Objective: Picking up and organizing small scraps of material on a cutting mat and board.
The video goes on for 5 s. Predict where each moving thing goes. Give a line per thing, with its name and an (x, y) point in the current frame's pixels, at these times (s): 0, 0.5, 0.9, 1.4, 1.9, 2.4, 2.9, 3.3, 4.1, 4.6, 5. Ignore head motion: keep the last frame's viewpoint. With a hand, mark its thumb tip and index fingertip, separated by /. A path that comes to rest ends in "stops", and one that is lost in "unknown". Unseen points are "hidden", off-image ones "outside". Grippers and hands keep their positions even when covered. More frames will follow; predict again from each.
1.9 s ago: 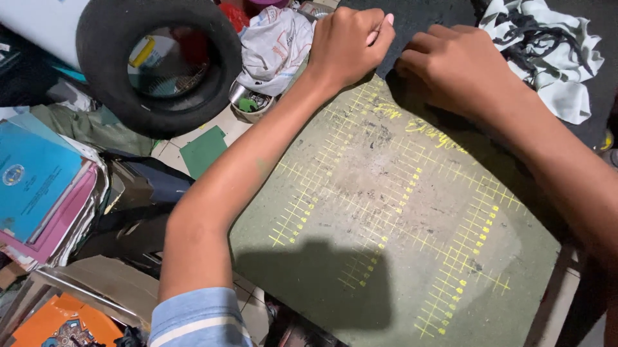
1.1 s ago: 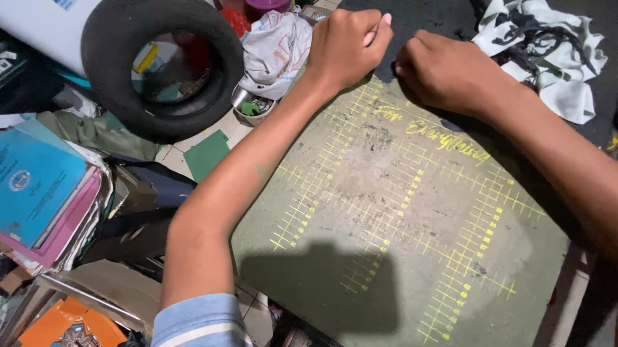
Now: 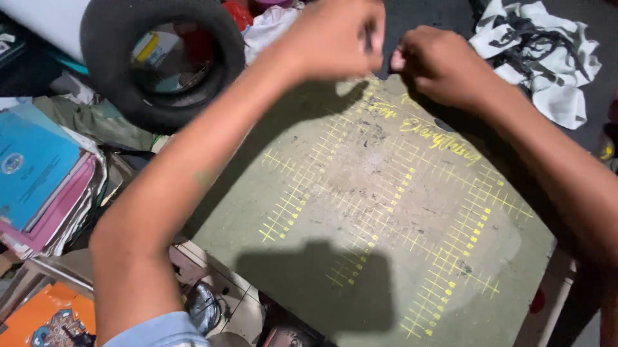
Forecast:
left hand: (374, 52)/(372, 51) (379, 77)/(375, 78) (381, 71)/(378, 74) (389, 71)/(391, 66) (387, 47)/(380, 50) (381, 74)/(377, 76) (393, 76)/(389, 71) (382, 57)/(379, 59) (389, 72)/(380, 66) (382, 82)/(382, 65) (396, 61)/(388, 58)
right hand: (408, 65)/(403, 60) (399, 75)/(397, 71) (418, 70)/(420, 61) (413, 48)/(399, 41) (420, 27)/(414, 38) (422, 26)/(419, 41) (424, 28)/(434, 57) (425, 30)/(417, 44) (421, 29)/(425, 53) (422, 27)/(420, 46) (426, 25)/(416, 39)

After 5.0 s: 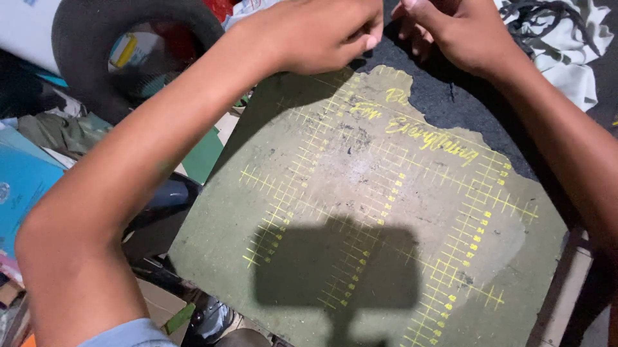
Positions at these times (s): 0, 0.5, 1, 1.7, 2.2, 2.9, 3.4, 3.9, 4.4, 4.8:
left hand: (373, 49)/(364, 46) (364, 66)/(359, 63) (350, 75)/(361, 47) (384, 80)/(368, 58) (369, 56)/(367, 65) (364, 38)/(385, 20) (373, 18)/(378, 17) (366, 13)/(340, 6) (379, 39)/(341, 10) (370, 42)/(353, 62)
right hand: (406, 3)/(397, 19) (405, 4)/(396, 20) (404, 1)/(393, 21) outside/(395, 15) outside/(394, 15) outside/(398, 19) (373, 71)/(372, 47) (370, 54)/(387, 42) (380, 63)/(373, 48) (380, 57)/(389, 52)

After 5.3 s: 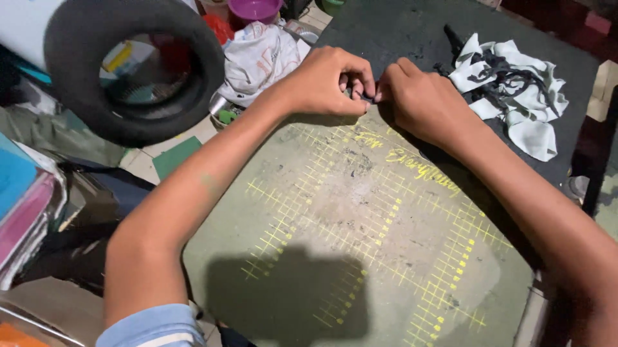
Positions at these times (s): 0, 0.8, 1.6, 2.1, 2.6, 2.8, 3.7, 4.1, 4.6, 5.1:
left hand: (362, 104)/(371, 99) (370, 100)/(363, 92) (367, 84)/(365, 86) (364, 82)/(361, 84) (369, 97)/(369, 101) (374, 98)/(364, 93) (364, 71)/(369, 81) (369, 75)/(364, 81) (364, 90)/(365, 84) (368, 105)/(368, 92)
right hand: (392, 97)/(393, 89) (383, 110)/(380, 94) (385, 95)/(385, 98) (380, 92)/(389, 85) (381, 106)/(379, 98) (385, 101)/(387, 95) (382, 96)/(384, 93) (373, 106)/(380, 100) (378, 95)/(391, 88) (385, 88)/(378, 91)

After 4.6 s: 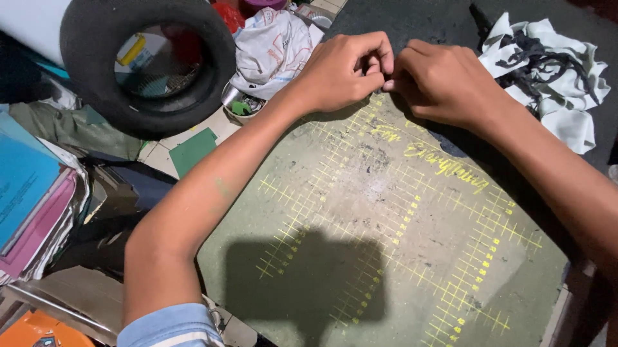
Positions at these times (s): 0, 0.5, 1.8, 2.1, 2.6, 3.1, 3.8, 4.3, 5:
left hand: (381, 79)/(382, 73) (385, 96)/(385, 81) (384, 54)/(405, 39) (387, 52)/(396, 45) (399, 69)/(393, 73) (386, 93)/(379, 88) (387, 83)/(382, 77) (388, 77)/(381, 80) (377, 71)/(379, 75)
right hand: (396, 83)/(409, 76) (403, 76)/(396, 80) (394, 82)/(397, 80) (391, 81)/(398, 79) (395, 81)/(405, 76) (405, 76)/(408, 74) (397, 76)/(404, 74) (388, 103)/(391, 73) (390, 77)/(401, 76)

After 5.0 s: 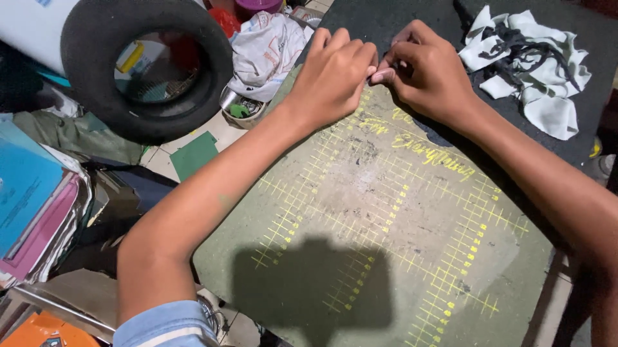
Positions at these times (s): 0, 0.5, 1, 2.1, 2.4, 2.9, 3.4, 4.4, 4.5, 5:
left hand: (361, 65)/(362, 69) (375, 57)/(381, 52) (374, 86)/(370, 69) (353, 68)/(362, 48) (369, 61)/(361, 44) (385, 84)/(377, 58) (372, 75)/(365, 73) (356, 20)/(344, 23) (362, 24)/(351, 26) (376, 38)/(357, 25)
right hand: (375, 71)/(385, 70) (379, 69)/(387, 69) (382, 66)/(384, 67) (371, 78)/(382, 71) (374, 69)/(389, 66) (374, 66)/(390, 64) (384, 56)/(383, 67) (376, 70)/(384, 71) (377, 71)/(384, 71) (381, 63)/(379, 60)

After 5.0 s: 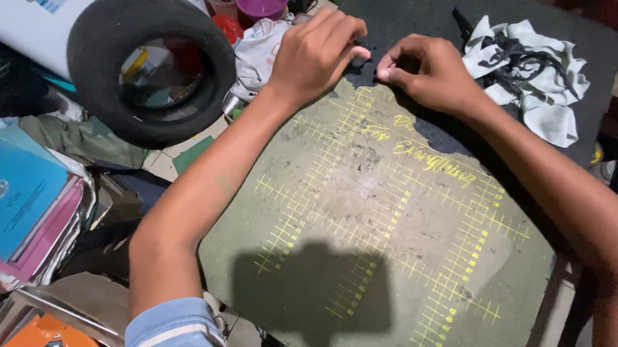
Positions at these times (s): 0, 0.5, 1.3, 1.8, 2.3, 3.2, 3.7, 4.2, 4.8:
left hand: (374, 48)/(356, 36) (370, 39)/(351, 42) (368, 42)/(346, 49) (369, 50)/(348, 52) (360, 36)/(348, 47) (364, 46)/(346, 51) (334, 36)/(351, 40) (338, 48)/(351, 52) (335, 50)/(346, 57)
right hand: (380, 72)/(378, 69) (367, 87)/(375, 81) (372, 89)/(371, 69) (380, 80)/(388, 79) (372, 74)/(380, 74) (383, 74)/(385, 73) (368, 72)/(378, 76) (361, 86)/(366, 82) (373, 71)/(381, 72)

